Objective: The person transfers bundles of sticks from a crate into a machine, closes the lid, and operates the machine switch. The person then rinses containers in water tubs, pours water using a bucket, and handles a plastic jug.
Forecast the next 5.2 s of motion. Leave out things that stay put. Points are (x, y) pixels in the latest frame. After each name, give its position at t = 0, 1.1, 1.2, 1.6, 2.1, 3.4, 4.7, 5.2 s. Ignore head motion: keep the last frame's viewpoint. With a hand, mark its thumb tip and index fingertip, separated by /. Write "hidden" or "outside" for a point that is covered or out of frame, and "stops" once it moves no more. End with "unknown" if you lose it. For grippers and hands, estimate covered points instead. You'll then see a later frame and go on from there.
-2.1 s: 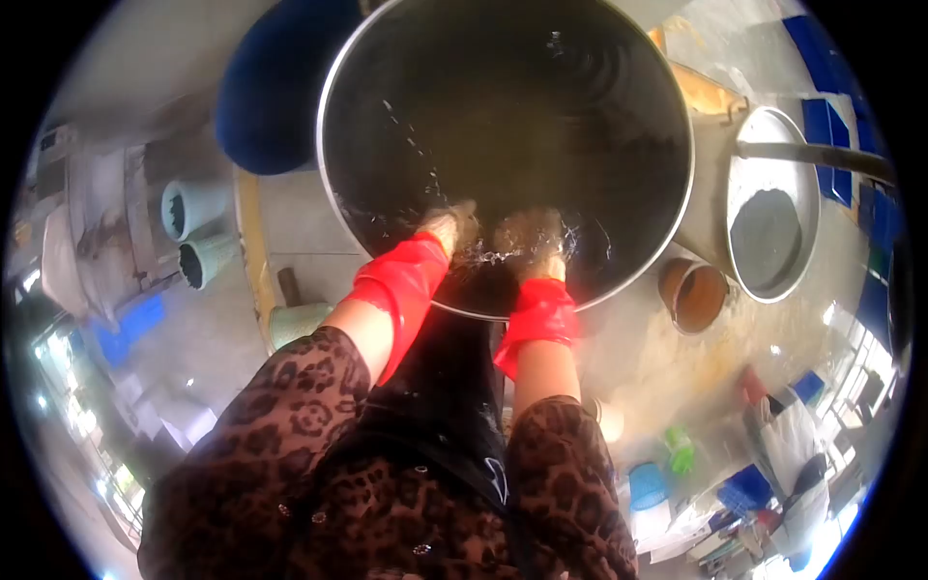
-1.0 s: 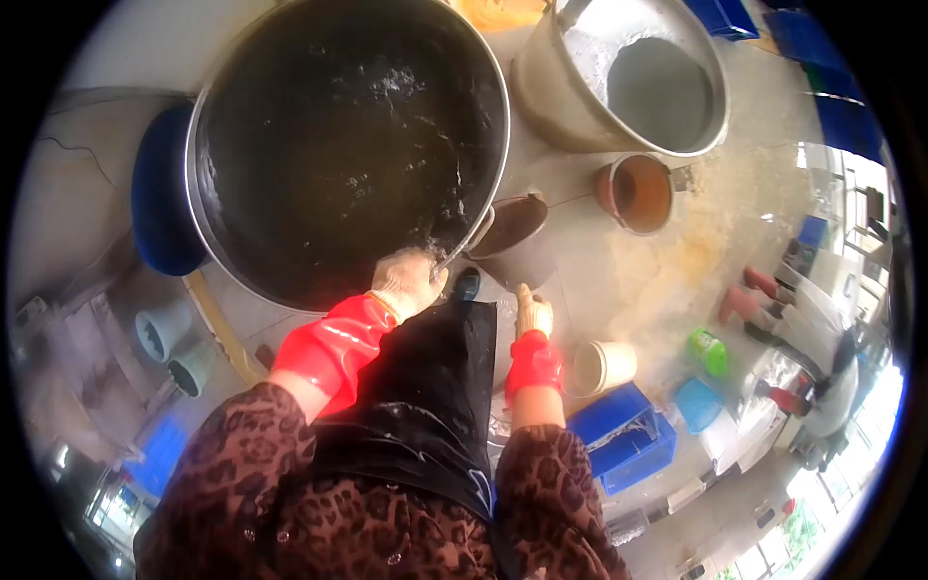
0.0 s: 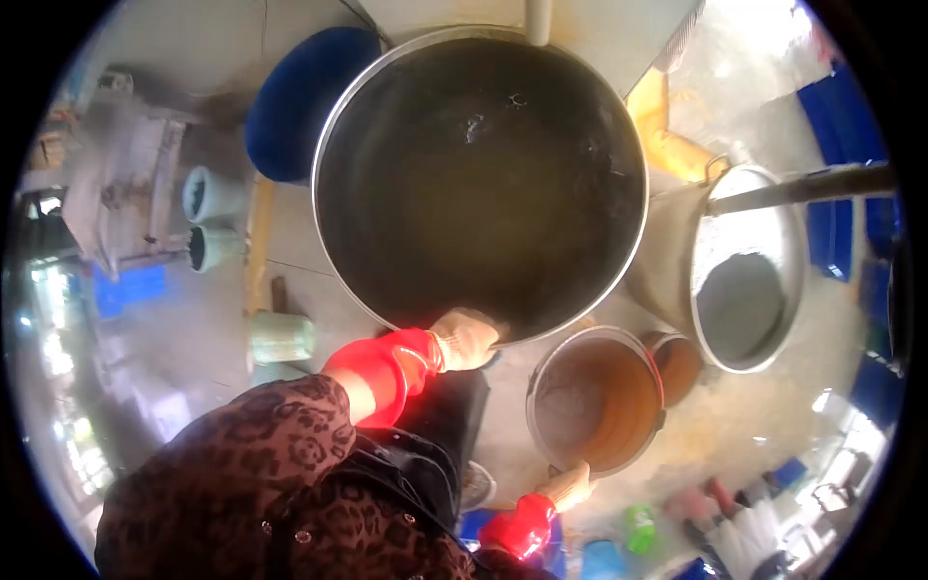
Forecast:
brown bucket with red handle grip: (594, 403) (438, 153) (406, 171) (446, 192) (318, 235) (123, 248) (127, 263) (112, 231)
left hand: (492, 351)/(494, 338) (372, 152)/(371, 149) (379, 160)/(379, 152) (397, 186)/(399, 182) (260, 246)/(273, 238) (114, 267)/(125, 272) (128, 289)/(135, 288) (123, 252)/(128, 250)
right hand: (578, 469)/(593, 465) (469, 230)/(496, 189) (450, 219)/(484, 187) (498, 243)/(509, 232) (420, 306)/(438, 265) (121, 224)/(127, 221) (121, 232)/(124, 230) (97, 217)/(100, 215)

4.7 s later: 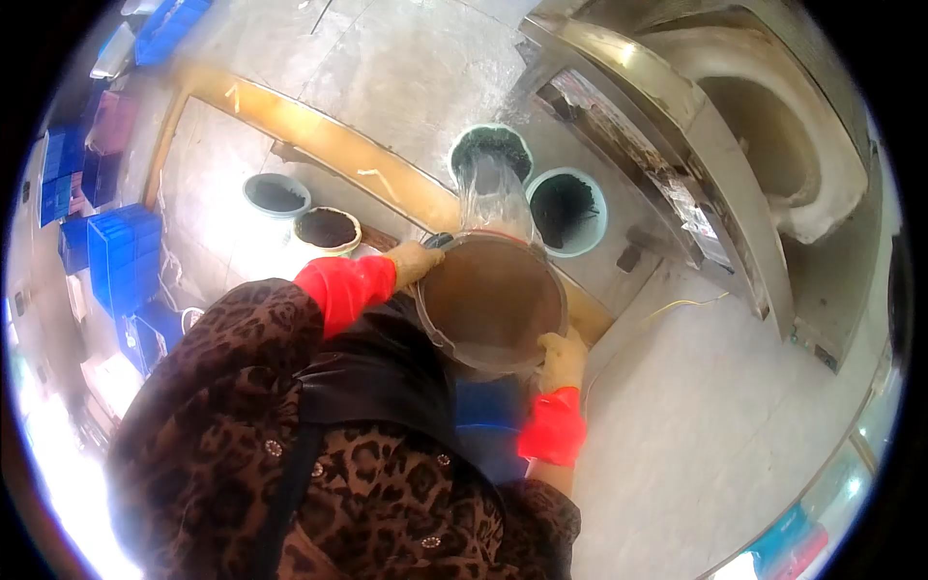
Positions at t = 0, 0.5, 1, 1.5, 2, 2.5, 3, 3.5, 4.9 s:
brown bucket with red handle grip: (490, 302) (563, 357) (603, 423) (534, 367) (493, 386) hidden hidden hidden (271, 439)
pale green scalloped basket of dark sticks: (490, 158) (490, 158) (490, 158) (490, 158) (490, 158) (490, 158) (501, 177) (526, 183) (510, 489)
light blue round basket of dark sticks: (564, 212) (564, 212) (564, 212) (564, 212) (564, 212) (564, 212) (582, 214) (537, 271) (399, 446)
left hand: (442, 262)/(434, 274) (520, 308)/(511, 321) (547, 388)/(539, 387) (533, 304)/(521, 299) (474, 213)/(469, 207) (511, 144)/(503, 132) (503, 174)/(494, 170) (525, 180)/(519, 176) (515, 507)/(517, 503)
right hand: (548, 348)/(550, 341) (630, 373)/(631, 366) (682, 382)/(682, 382) (513, 426)/(509, 421) (451, 409)/(452, 410) (443, 337)/(442, 334) (577, 245)/(570, 248) (527, 298)/(522, 300) (379, 470)/(373, 462)

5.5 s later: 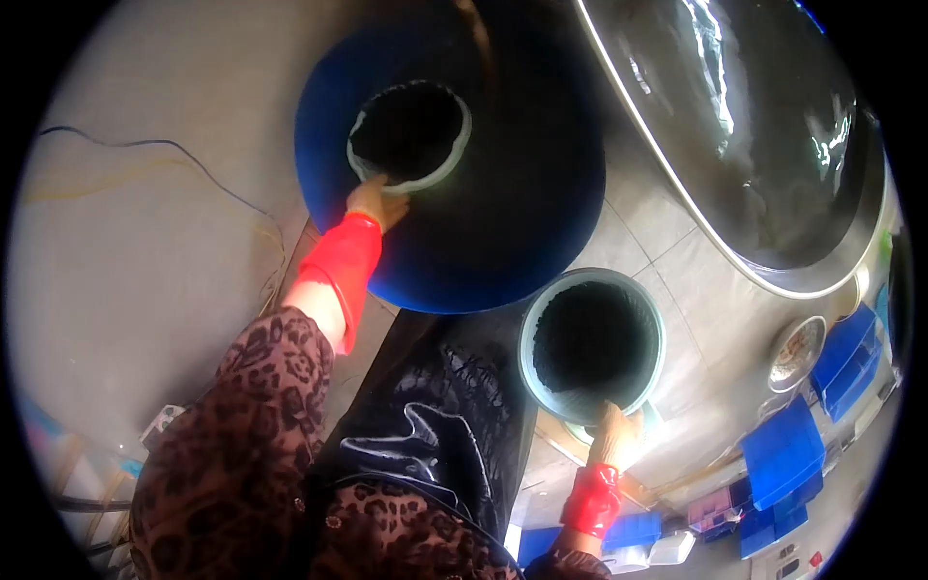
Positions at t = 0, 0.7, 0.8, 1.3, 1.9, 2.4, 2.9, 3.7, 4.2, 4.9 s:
pale green scalloped basket of dark sticks: (409, 136) (455, 192) (455, 192) (455, 192) (455, 192) (455, 192) (455, 192) hidden hidden hidden
light blue round basket of dark sticks: (592, 348) (574, 368) (570, 369) (487, 268) (476, 290) (490, 285) (496, 271) (496, 271) hidden hidden
left hand: (386, 187)/(397, 198) (500, 306)/(507, 293) (502, 337)/(511, 332) (418, 283)/(423, 283) (421, 347)/(426, 358) (444, 369)/(449, 365) (358, 481)/(362, 478) outside/(625, 577) (719, 550)/(710, 553) unknown
right hand: (608, 416)/(622, 408) (575, 439)/(593, 431) (568, 439)/(587, 426) (490, 331)/(513, 290) (477, 336)/(487, 324) (499, 313)/(505, 297) (547, 524)/(558, 518) (669, 571)/(666, 565) (715, 553)/(710, 555) (790, 516)/(790, 510)

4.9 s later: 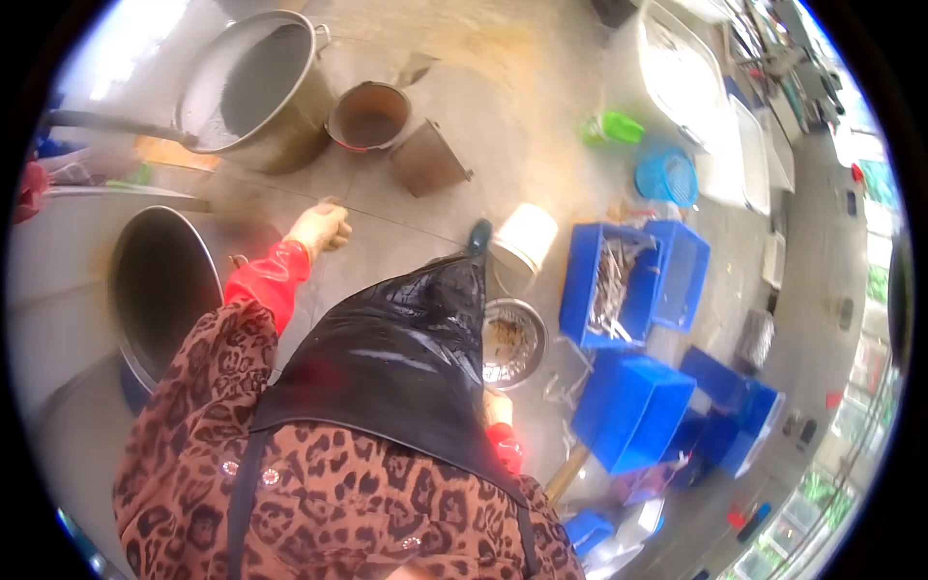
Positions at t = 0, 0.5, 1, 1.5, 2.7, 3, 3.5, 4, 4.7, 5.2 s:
brown bucket with red handle grip: (429, 159) (429, 159) (445, 161) (444, 175) (416, 173) stops
green plastic detergent jug: (613, 129) (613, 129) (613, 129) (613, 129) (581, 158) (583, 139) (544, 137) (540, 144) (435, 162) (387, 206)
green pump cap with white tube: hidden hidden hidden hidden hidden hidden (453, 73) (491, 162) (329, 223) (312, 149)
left hand: (344, 214)/(349, 222) (477, 144)/(469, 159) (468, 146)/(444, 144) (453, 173)/(446, 186) (606, 121)/(601, 109) (587, 111)/(580, 112) (455, 89)/(456, 93) (505, 188)/(508, 192) (354, 225)/(358, 226) (345, 172)/(347, 170)
right hand: (482, 396)/(475, 391) (608, 200)/(604, 208) (567, 214)/(564, 220) (607, 174)/(607, 176) (596, 153)/(595, 156) (614, 128)/(610, 133) (574, 133)/(579, 133) (563, 133)/(562, 132) (442, 162)/(450, 155) (439, 123)/(433, 129)

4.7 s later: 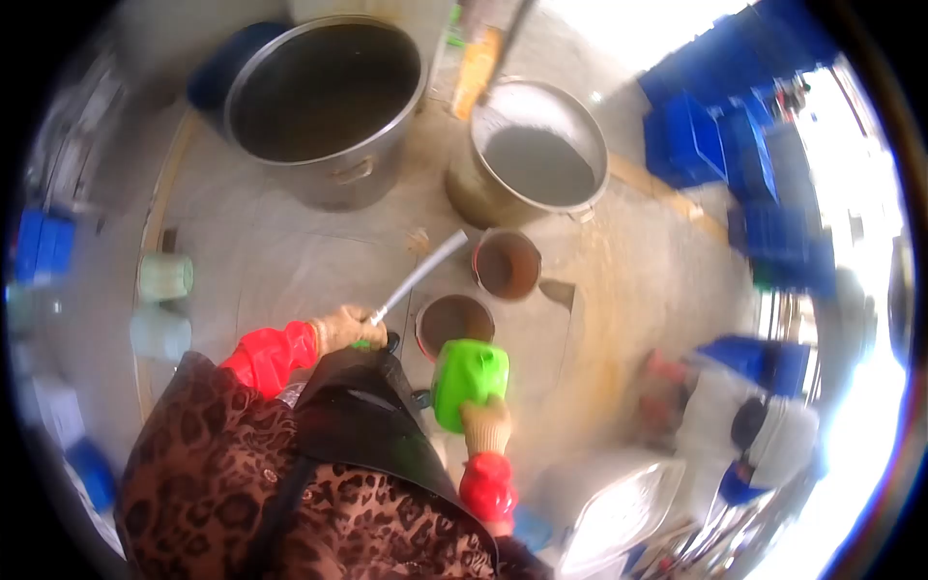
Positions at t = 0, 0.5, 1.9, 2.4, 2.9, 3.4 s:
green plastic detergent jug: (470, 383) (410, 366) (454, 411) (419, 399) (405, 392) (431, 409)
green pump cap with white tube: (383, 312) (461, 283) (522, 361) (490, 358) (466, 351) (487, 370)
left hand: (385, 343)/(385, 343) (438, 329)/(442, 328) (510, 390)/(497, 387) (482, 379)/(468, 378) (451, 369)/(443, 372) (481, 387)/(469, 389)
right hand: (469, 410)/(478, 411) (503, 437)/(497, 425) (555, 441)/(529, 446) (513, 431)/(485, 433) (496, 425)/(470, 427) (524, 440)/(509, 441)

